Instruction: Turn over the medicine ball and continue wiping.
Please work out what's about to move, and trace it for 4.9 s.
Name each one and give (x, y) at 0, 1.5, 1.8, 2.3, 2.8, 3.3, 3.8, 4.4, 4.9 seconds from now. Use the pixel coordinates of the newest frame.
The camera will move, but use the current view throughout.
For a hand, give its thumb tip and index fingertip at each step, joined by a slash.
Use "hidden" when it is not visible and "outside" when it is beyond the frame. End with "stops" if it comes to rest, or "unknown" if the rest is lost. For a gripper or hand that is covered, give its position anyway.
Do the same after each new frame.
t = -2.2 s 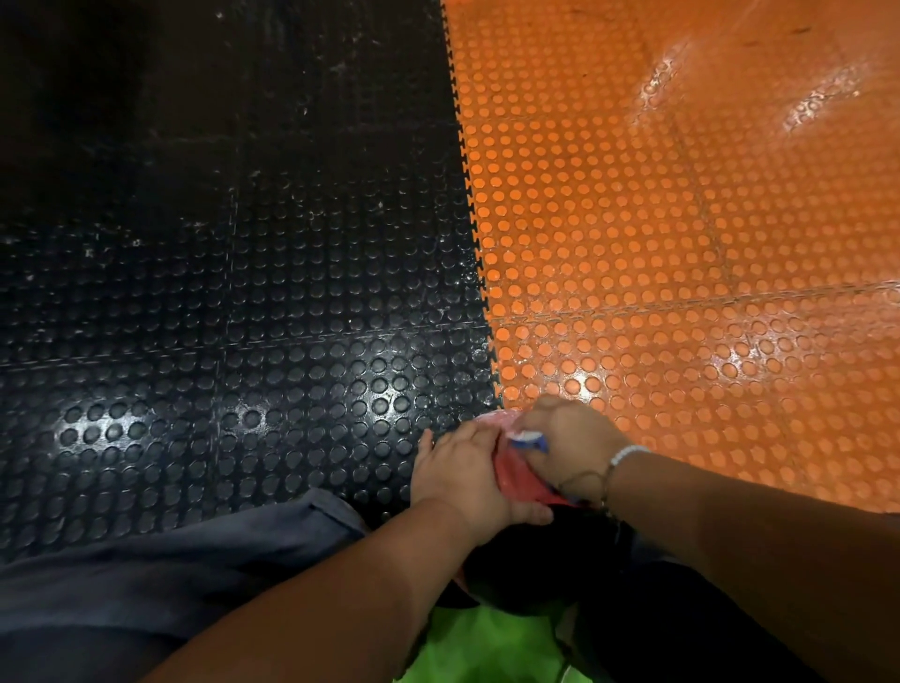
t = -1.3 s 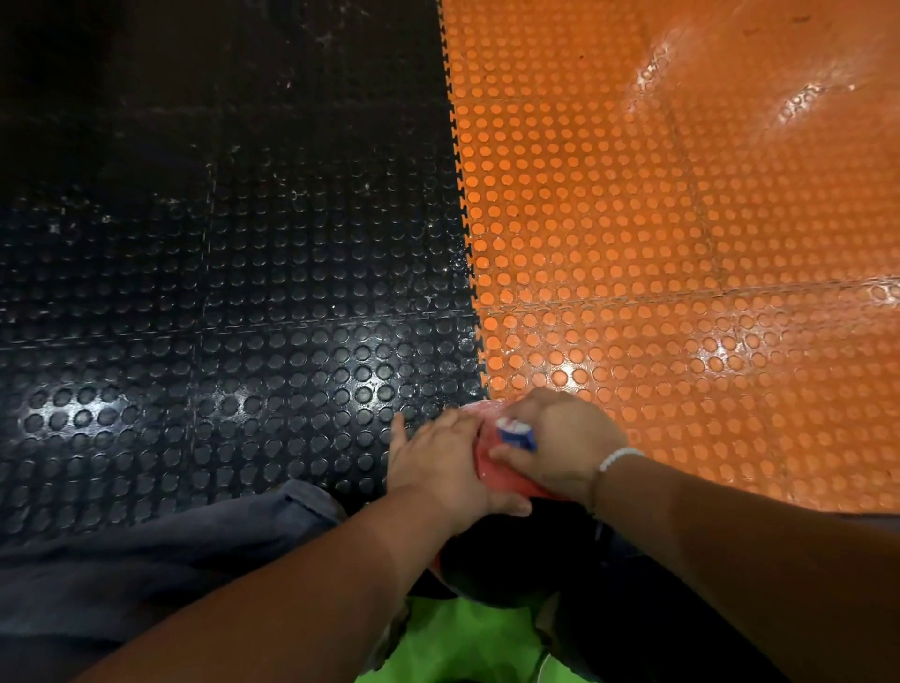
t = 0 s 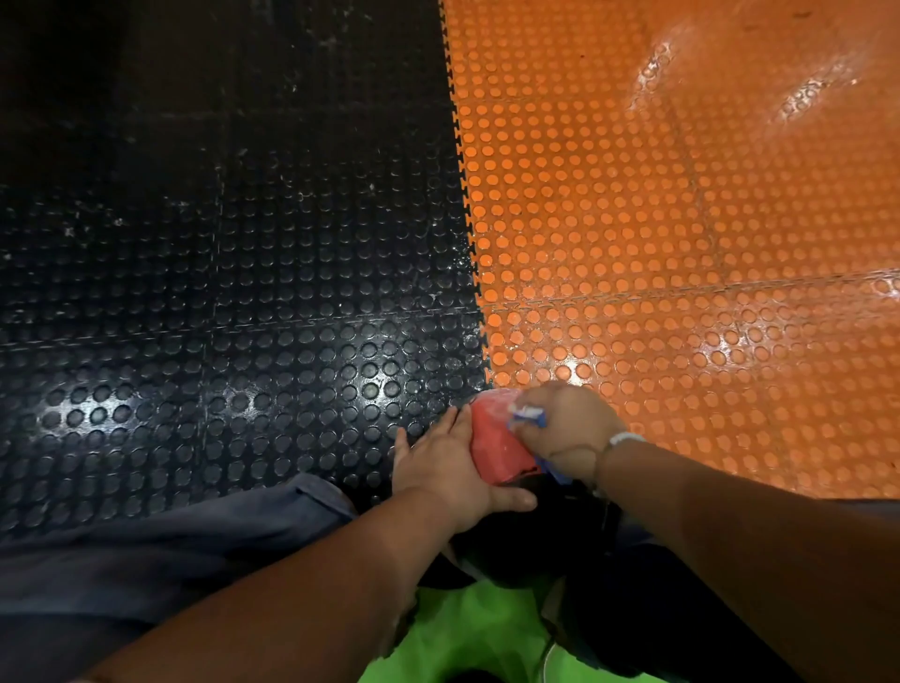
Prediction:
blue cloth: (532, 420) (504, 432) (540, 415) (545, 415) (506, 438) (514, 398) (478, 437) (534, 395) (550, 417)
left hand: (537, 495)/(467, 394) (526, 469)/(487, 402) (541, 477)/(491, 393) (539, 483)/(490, 390) (534, 487)/(479, 390) (536, 490)/(481, 392) (523, 462)/(487, 410) (535, 487)/(486, 390) (533, 502)/(483, 398)
right hand: (511, 414)/(512, 413) (492, 464)/(498, 444) (536, 400)/(516, 378) (545, 416)/(532, 414) (500, 447)/(485, 425) (522, 393)/(515, 392) (471, 447)/(468, 430) (526, 382)/(510, 379) (546, 385)/(527, 386)

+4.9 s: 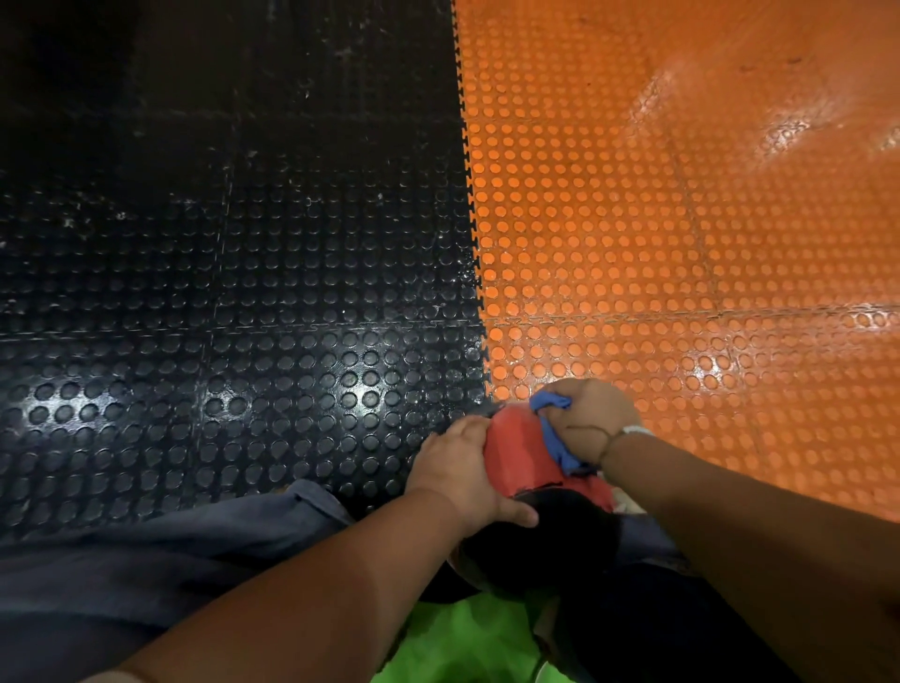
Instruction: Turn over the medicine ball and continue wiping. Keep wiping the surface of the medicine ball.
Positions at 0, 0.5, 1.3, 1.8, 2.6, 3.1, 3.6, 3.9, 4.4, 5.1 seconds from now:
red and black medicine ball: (532, 496) (521, 522) (509, 521) (516, 517) (510, 530) (511, 528) (517, 523) (514, 525) (489, 508) (491, 480)
blue cloth: (554, 434) (569, 461) (553, 456) (546, 452) (541, 448) (500, 464) (541, 451) (528, 461) (595, 485) (592, 464)
left hand: (537, 519)/(489, 412) (537, 530)/(479, 417) (516, 523)/(466, 420) (539, 511)/(484, 416) (533, 548)/(481, 427) (542, 530)/(494, 421) (542, 533)/(496, 417) (535, 538)/(490, 421) (425, 416)/(415, 472) (444, 400)/(431, 461)
right hand: (552, 402)/(532, 402) (570, 446)/(544, 446) (546, 429)/(523, 427) (541, 431)/(525, 430) (552, 447)/(539, 447) (507, 462)/(487, 443) (548, 440)/(526, 435) (529, 444)/(506, 444) (578, 446)/(572, 451) (568, 422)/(544, 439)

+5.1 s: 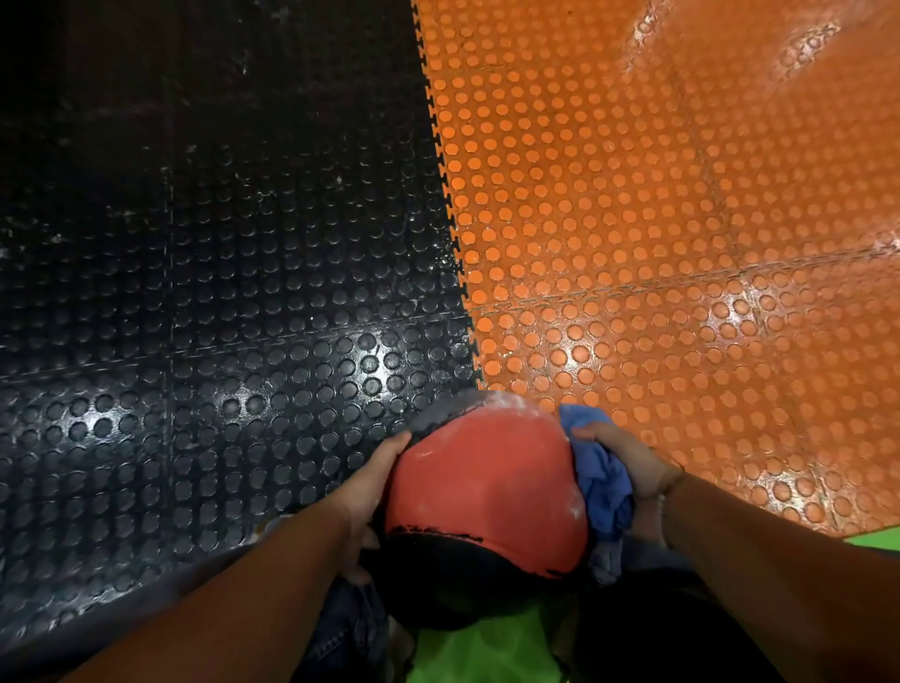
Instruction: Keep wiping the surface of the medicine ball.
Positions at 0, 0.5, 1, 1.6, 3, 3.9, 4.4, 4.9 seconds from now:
red and black medicine ball: (482, 507) (469, 416) (470, 405) (471, 417) (472, 437) (482, 426) (484, 425) (476, 424)
blue cloth: (599, 479) (570, 399) (535, 371) (519, 391) (494, 389) (539, 385) (526, 378) (493, 361)
left hand: (417, 424)/(417, 485) (397, 400)/(394, 413) (457, 378)/(416, 326) (510, 434)/(468, 335) (514, 468)/(462, 338) (513, 454)/(462, 333) (524, 451)/(466, 326) (505, 426)/(467, 321)
right hand: (567, 431)/(542, 451) (541, 374)/(541, 382) (527, 359)/(529, 305) (524, 398)/(506, 350) (514, 409)/(477, 359) (527, 336)/(556, 293) (516, 355)/(507, 320) (488, 394)/(466, 353)

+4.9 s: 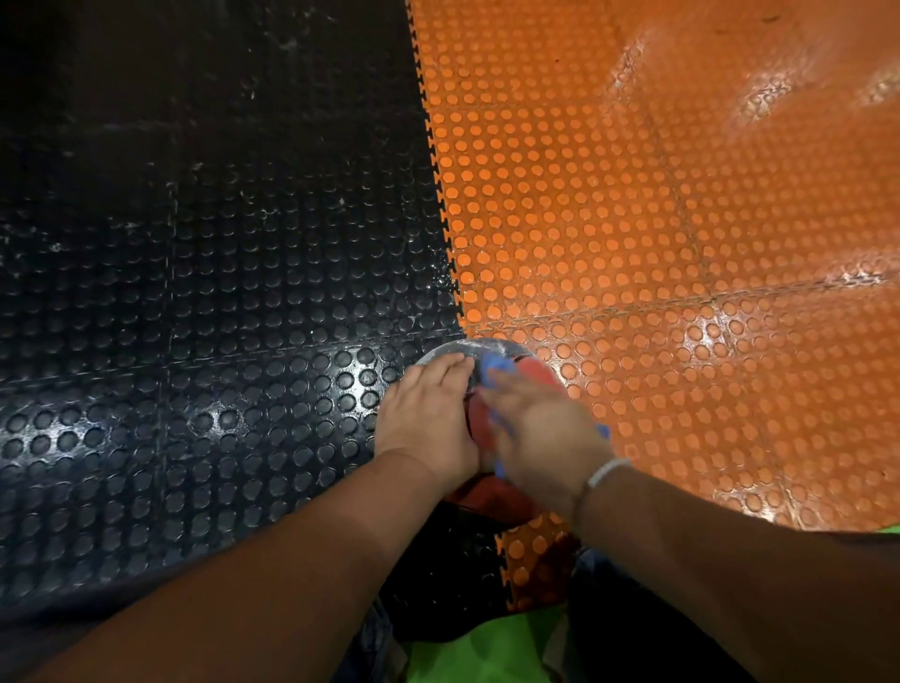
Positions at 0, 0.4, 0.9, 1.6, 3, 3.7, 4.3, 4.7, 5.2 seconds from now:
blue cloth: (496, 373) (487, 379) (505, 378) (504, 384) (530, 380) (530, 366) (466, 390) (553, 410) (586, 428)
left hand: (505, 434)/(470, 337) (507, 441)/(466, 338) (526, 438)/(482, 338) (510, 419)/(456, 328) (523, 451)/(483, 335) (487, 469)/(489, 339) (487, 462)/(486, 337) (495, 461)/(486, 337) (511, 436)/(464, 343)
right hand: (492, 403)/(471, 365) (500, 461)/(478, 409) (514, 416)/(484, 367) (506, 396)/(484, 338) (516, 343)/(498, 336) (532, 350)/(527, 344) (462, 391)/(466, 384) (530, 342)/(524, 339) (574, 369)/(565, 369)

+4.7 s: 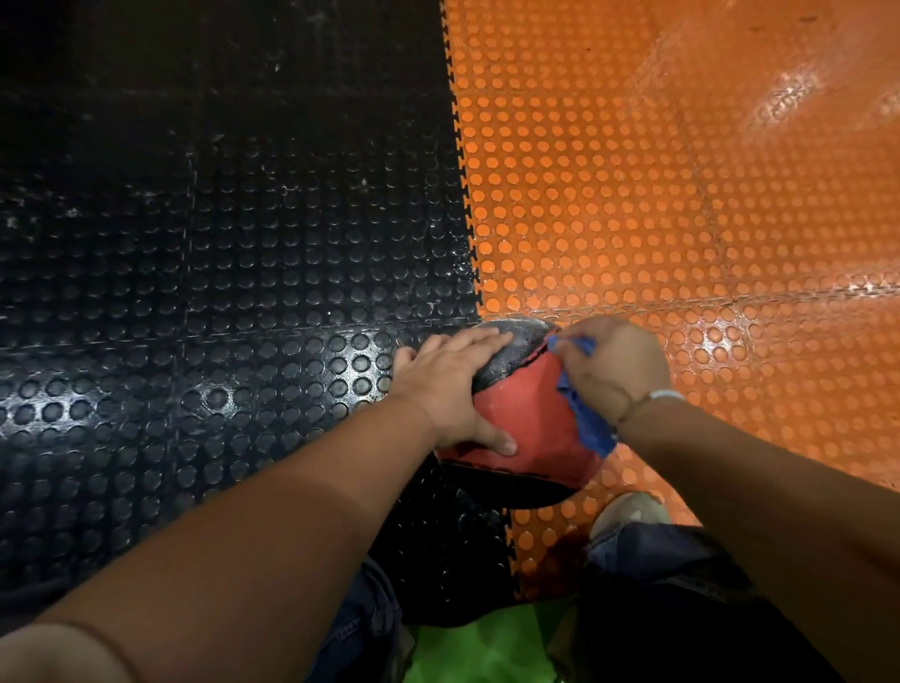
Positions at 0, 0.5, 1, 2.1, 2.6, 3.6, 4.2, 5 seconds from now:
red and black medicine ball: (516, 414) (516, 411) (483, 431) (496, 455) (491, 460) (491, 467) (491, 458) (480, 444)
blue cloth: (581, 403) (612, 423) (541, 424) (578, 450) (548, 437) (607, 428) (568, 441) (535, 393)
left hand: (521, 451)/(515, 325) (540, 427)/(492, 330) (520, 440)/(474, 351) (541, 501)/(508, 399) (525, 471)/(472, 366) (523, 477)/(487, 377) (523, 459)/(468, 362) (510, 478)/(462, 350)
right hand: (562, 333)/(554, 330) (603, 363)/(592, 362) (517, 371)/(506, 360) (572, 386)/(555, 386) (510, 381)/(507, 383) (501, 431)/(497, 436) (554, 379)/(542, 390) (523, 376)/(513, 374)

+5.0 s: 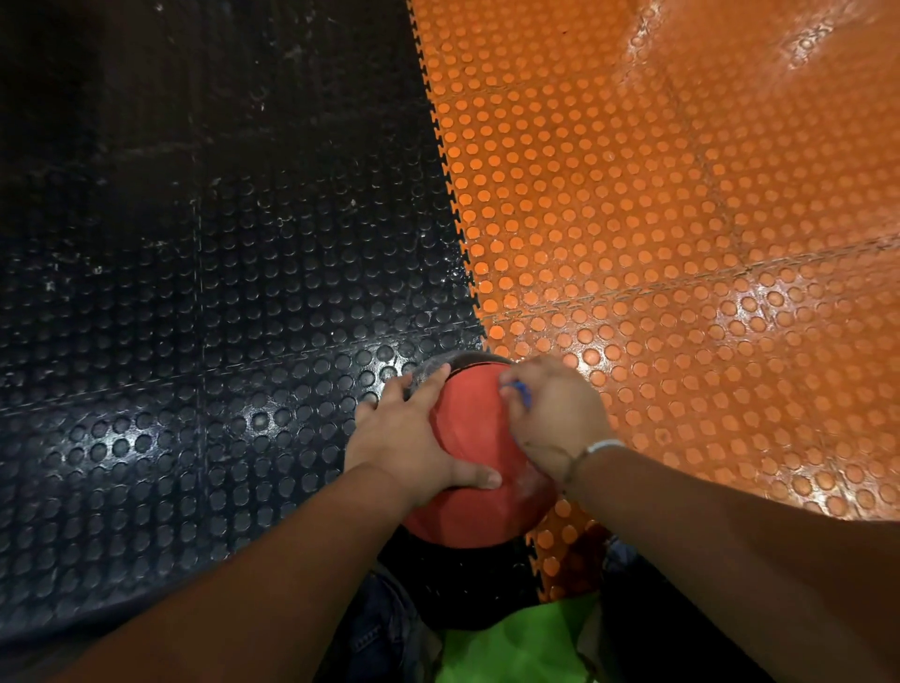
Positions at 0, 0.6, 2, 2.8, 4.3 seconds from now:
red and black medicine ball: (470, 451) (462, 444) (457, 421) (461, 412) (459, 428)
blue cloth: (522, 394) (500, 402) (485, 379) (525, 384) (538, 388)
left hand: (500, 482)/(446, 359) (487, 459)/(417, 356) (432, 336)/(431, 314) (435, 321)/(432, 307) (421, 350)/(413, 327)
right hand: (507, 379)/(499, 376) (474, 375)/(467, 359) (473, 368)/(463, 361) (509, 328)/(506, 335) (525, 356)/(517, 353)

